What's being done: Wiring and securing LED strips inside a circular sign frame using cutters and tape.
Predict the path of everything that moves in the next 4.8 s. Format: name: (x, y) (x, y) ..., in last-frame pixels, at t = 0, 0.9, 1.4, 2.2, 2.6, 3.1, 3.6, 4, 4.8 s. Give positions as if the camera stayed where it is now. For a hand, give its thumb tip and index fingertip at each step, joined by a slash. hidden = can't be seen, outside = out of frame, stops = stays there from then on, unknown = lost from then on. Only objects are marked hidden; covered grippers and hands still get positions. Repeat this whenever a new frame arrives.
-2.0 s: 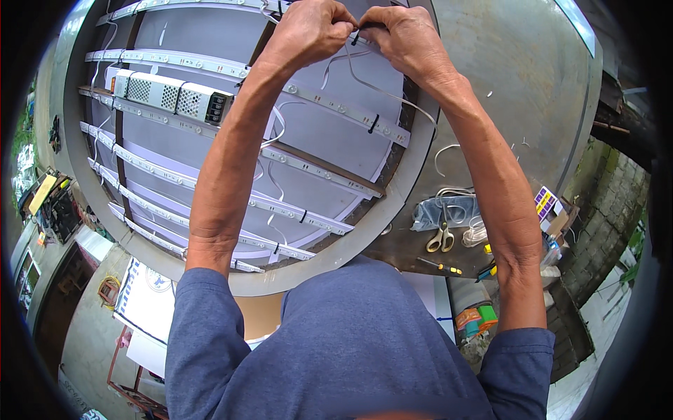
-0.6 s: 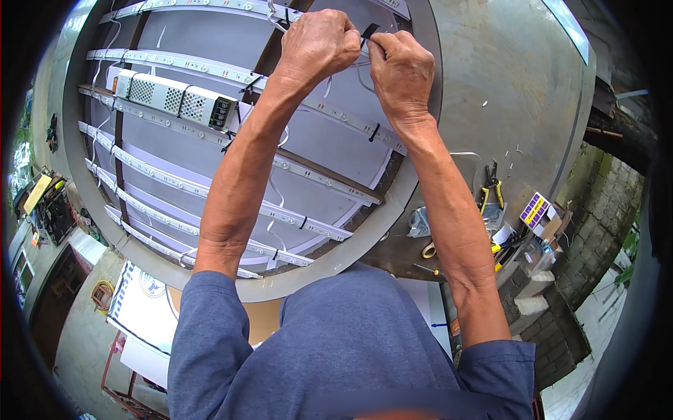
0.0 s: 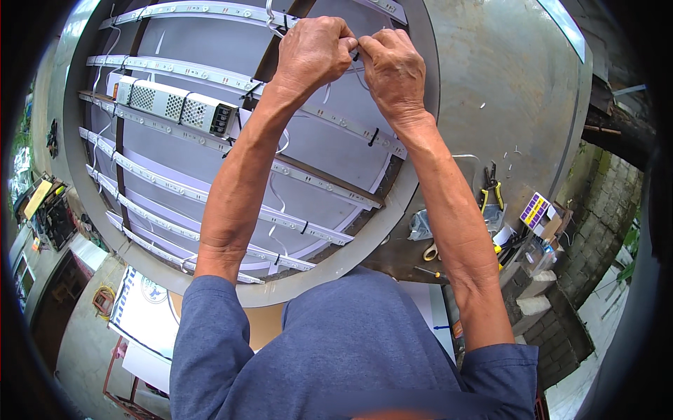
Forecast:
long white two-core wire: (362, 82) (358, 91) (359, 89) (362, 99) (367, 96) (363, 83) (360, 80) (356, 78) (350, 59)
right hand: (363, 51)/(365, 51) (365, 62)/(374, 51) (366, 47)/(370, 47) (379, 43)/(382, 36) (364, 42)/(367, 36) (365, 42)/(366, 38) (360, 45)/(359, 39) (368, 40)/(369, 30) (352, 48)/(368, 39)

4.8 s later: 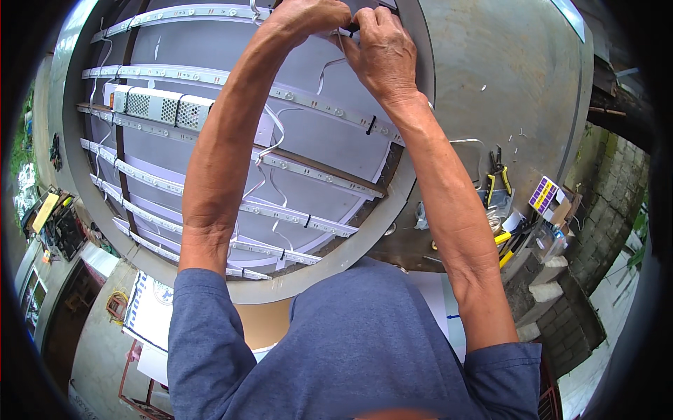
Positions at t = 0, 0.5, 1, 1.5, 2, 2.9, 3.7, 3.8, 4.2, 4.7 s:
black electrical tape piece: (352, 25) (352, 26) (354, 23) (359, 25) (346, 25) (346, 29) (360, 21) (359, 19) (370, 20) (363, 29)
long white two-core wire: (342, 47) (352, 58) (362, 68) (427, 99) (349, 64) (354, 71) (391, 70) (400, 74) (410, 74) (405, 79)
short white lead wire: (256, 18) (257, 19) (260, 22) (259, 21) (256, 21) (255, 20) (319, 16) (316, 15) (273, 26) (271, 28)
left hand: (339, 21)/(329, 27) (341, 20)/(333, 25) (347, 21)/(344, 17) (345, 21)/(335, 20) (342, 24)/(337, 20) (340, 27)/(336, 22) (339, 20)/(320, 4) (339, 17)/(319, 6) (353, 7)/(342, 4) (353, 5)/(354, 5)
right hand: (343, 36)/(358, 26) (359, 32)/(363, 30) (363, 31)/(366, 23) (365, 40)/(365, 26) (349, 30)/(353, 27) (352, 32)/(351, 24) (374, 19)/(368, 6) (374, 18)/(368, 7) (384, 19)/(376, 13) (381, 22)/(371, 16)

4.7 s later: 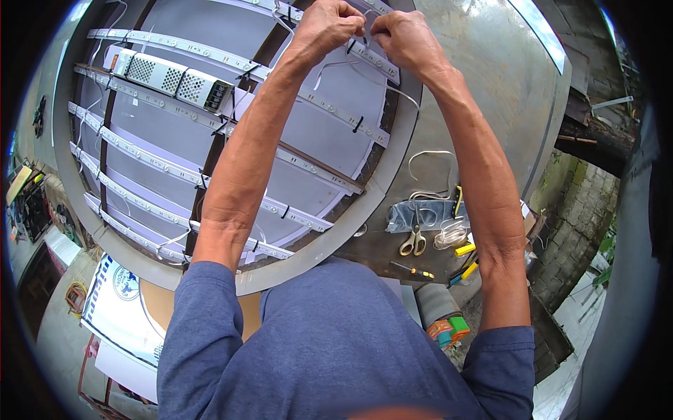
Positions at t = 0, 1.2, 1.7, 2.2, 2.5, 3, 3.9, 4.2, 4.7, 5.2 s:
long white two-core wire: (393, 89) (389, 89) (390, 91) (396, 92) (397, 93) (393, 95) (380, 89) (392, 94) (384, 87) (380, 88)
short white lead wire: (284, 24) (296, 32) (298, 36) (301, 40) (302, 42) (303, 39) stops
left hand: (361, 18)/(361, 18) (362, 33)/(365, 29) (373, 38)/(373, 36) (373, 37)/(374, 35) (370, 35)/(373, 35) (364, 37)/(374, 37) (368, 41)/(372, 36) (371, 44)/(375, 36) (368, 39)/(373, 36) (364, 39)/(371, 37)
right hand: (382, 37)/(374, 30) (381, 31)/(377, 25) (382, 33)/(385, 29) (384, 33)/(389, 33) (386, 39)/(390, 38) (393, 37)/(383, 24) (380, 42)/(382, 37) (381, 40)/(383, 41) (387, 43)/(380, 30) (383, 48)/(382, 44)

